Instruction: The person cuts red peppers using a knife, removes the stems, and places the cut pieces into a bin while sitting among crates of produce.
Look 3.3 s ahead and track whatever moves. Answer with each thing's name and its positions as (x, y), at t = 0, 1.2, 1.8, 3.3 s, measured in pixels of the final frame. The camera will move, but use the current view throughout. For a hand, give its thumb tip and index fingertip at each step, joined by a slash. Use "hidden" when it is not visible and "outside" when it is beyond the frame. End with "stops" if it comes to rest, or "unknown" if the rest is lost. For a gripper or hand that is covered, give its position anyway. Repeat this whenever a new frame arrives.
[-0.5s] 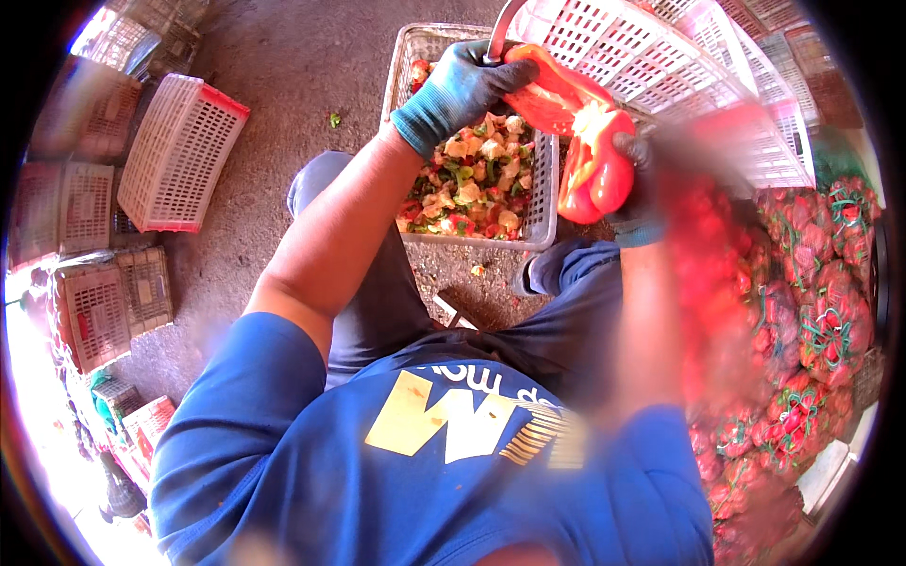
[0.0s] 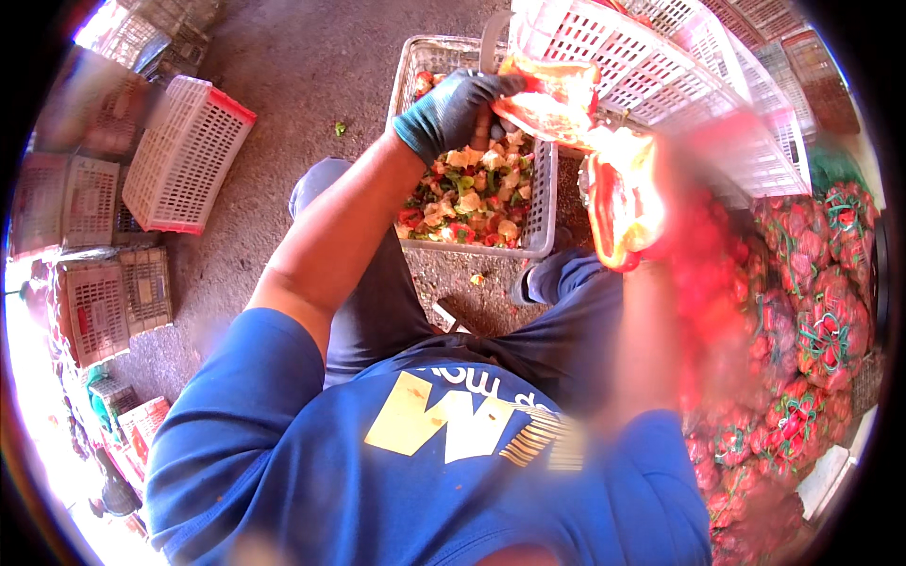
curved knife: (488, 47) (552, 57) (498, 60) (445, 34)
red pepper half: (626, 201) (621, 140) (529, 88) (510, 79)
pepper stem with pale core: (613, 144) (656, 114) (566, 90) (583, 125)
left hand: (521, 80)/(526, 102) (569, 72)/(566, 91) (530, 94)/(514, 81) (489, 62)/(486, 73)
right hand: (673, 182)/(621, 142) (643, 153)/(647, 112) (576, 113)/(597, 92) (597, 126)/(586, 96)

